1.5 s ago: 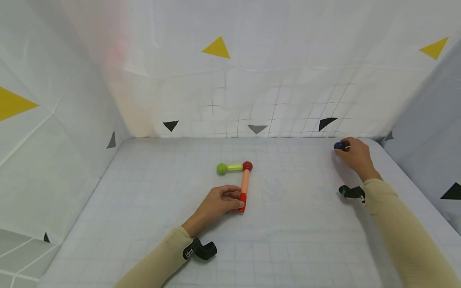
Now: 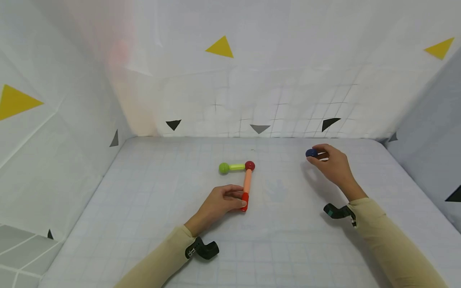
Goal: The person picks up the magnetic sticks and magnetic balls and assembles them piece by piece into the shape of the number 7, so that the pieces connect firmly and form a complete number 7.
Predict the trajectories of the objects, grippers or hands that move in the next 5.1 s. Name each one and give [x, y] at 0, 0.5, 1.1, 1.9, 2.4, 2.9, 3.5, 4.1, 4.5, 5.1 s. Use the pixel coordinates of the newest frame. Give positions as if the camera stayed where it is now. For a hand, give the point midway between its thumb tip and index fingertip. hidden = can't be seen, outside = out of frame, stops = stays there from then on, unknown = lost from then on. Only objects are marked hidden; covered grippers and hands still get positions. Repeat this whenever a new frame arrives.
dark blue magnetic ball: [310, 154] [301, 158] [292, 164] [280, 175] [274, 183] [269, 191] [259, 202] [253, 210] [250, 212] [248, 211]
right hand: [315, 153] [307, 158] [297, 164] [284, 176] [279, 185] [272, 193] [262, 204] [257, 213] [253, 214] [252, 213]

